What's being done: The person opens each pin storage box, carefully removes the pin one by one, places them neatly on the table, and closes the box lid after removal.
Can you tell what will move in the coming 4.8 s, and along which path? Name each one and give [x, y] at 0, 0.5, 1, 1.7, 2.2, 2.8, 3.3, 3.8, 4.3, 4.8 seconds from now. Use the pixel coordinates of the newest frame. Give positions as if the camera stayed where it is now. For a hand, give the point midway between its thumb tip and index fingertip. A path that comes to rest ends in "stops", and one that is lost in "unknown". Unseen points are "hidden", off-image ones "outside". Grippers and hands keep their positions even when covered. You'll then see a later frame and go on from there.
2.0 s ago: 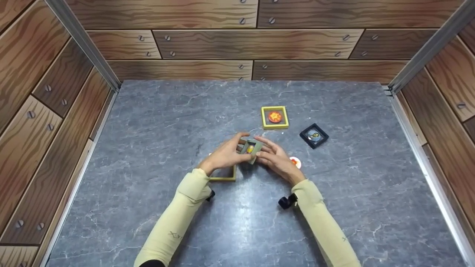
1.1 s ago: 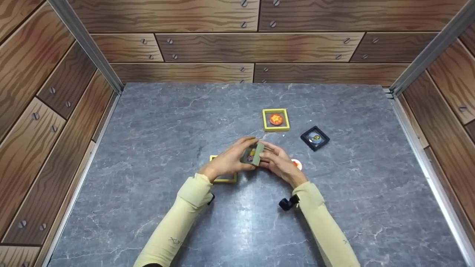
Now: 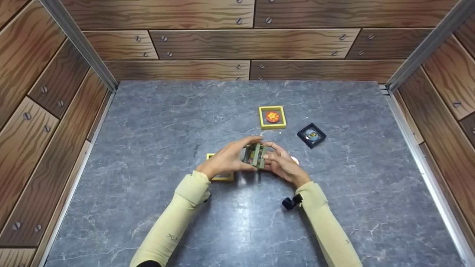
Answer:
gray-green pin storage box: [256, 156] [255, 157] [254, 158] [254, 159] [253, 159] [252, 160] [252, 161] [252, 162] [251, 164] [251, 167]
purple and yellow round pin: [253, 156] [253, 157] [256, 159] [256, 160] [255, 161] [252, 161] [252, 162] [252, 163] [251, 165] [251, 167]
left hand: [266, 157] [264, 158] [261, 158] [261, 160] [260, 160] [256, 159] [255, 158] [254, 161] [251, 163] [252, 165]

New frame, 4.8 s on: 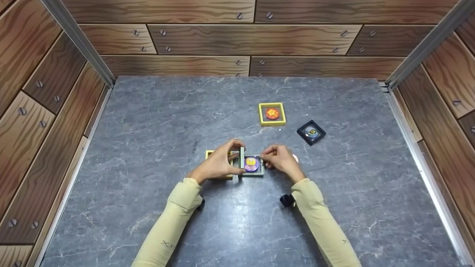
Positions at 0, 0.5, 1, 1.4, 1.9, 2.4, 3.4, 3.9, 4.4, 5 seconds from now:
purple and yellow round pin: [251, 164] [252, 165] [252, 165] [253, 163] [252, 163] [252, 162] [277, 159] [291, 161] [307, 160] [314, 161]
right hand: [267, 159] [267, 160] [264, 159] [256, 168] [256, 169] [255, 171] [280, 163] [294, 166] [307, 164] [315, 164]

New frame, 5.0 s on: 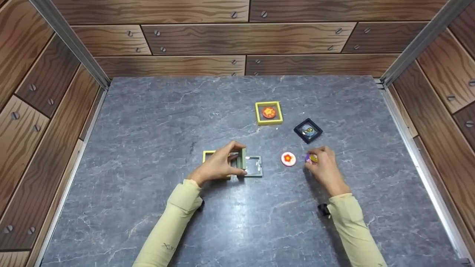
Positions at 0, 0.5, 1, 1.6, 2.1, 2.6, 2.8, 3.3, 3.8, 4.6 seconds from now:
right hand: [313, 162] [315, 162] [316, 162] [315, 163] [315, 161] [311, 152] [301, 151] [280, 153] [261, 150] [248, 151]

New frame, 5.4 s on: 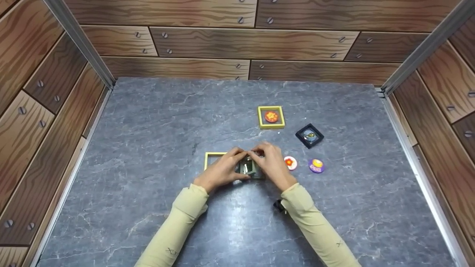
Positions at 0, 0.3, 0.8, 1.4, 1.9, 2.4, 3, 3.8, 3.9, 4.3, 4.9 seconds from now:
left hand: [256, 167] [259, 168] [261, 168] [261, 171] [261, 172] [264, 168] [269, 135] [276, 126] [277, 125] [281, 123] [285, 119]
right hand: [256, 156] [260, 157] [262, 158] [265, 161] [265, 162] [265, 162] [265, 161] [268, 159] [271, 158] [278, 155] [284, 148]

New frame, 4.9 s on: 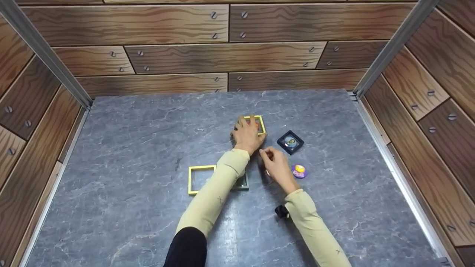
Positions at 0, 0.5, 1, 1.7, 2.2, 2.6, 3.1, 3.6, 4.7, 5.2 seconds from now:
yellow storage box with orange flower pin: [253, 125] [252, 125] [252, 125] [251, 126] [250, 126] [257, 132] [260, 141] [259, 145] [252, 152] [252, 153]
left hand: [265, 127] [269, 127] [268, 127] [264, 128] [262, 126] [266, 133] [268, 143] [268, 147] [261, 153] [261, 154]
right hand: [267, 157] [272, 156] [272, 157] [275, 158] [275, 157] [276, 152] [276, 146] [274, 151] [267, 157] [267, 157]

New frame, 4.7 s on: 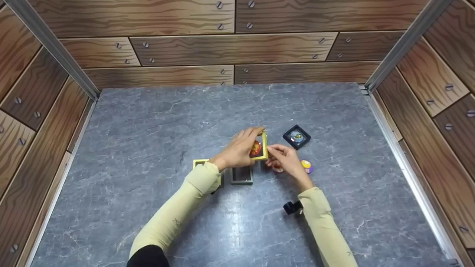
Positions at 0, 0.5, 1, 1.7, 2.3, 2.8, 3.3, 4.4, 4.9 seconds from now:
yellow storage box with orange flower pin: [257, 146] [256, 148] [256, 149] [259, 153] [262, 158] [260, 158] [261, 160] stops
left hand: [265, 148] [266, 149] [266, 148] [269, 149] [271, 160] [273, 160] [275, 161] [276, 165] [275, 166]

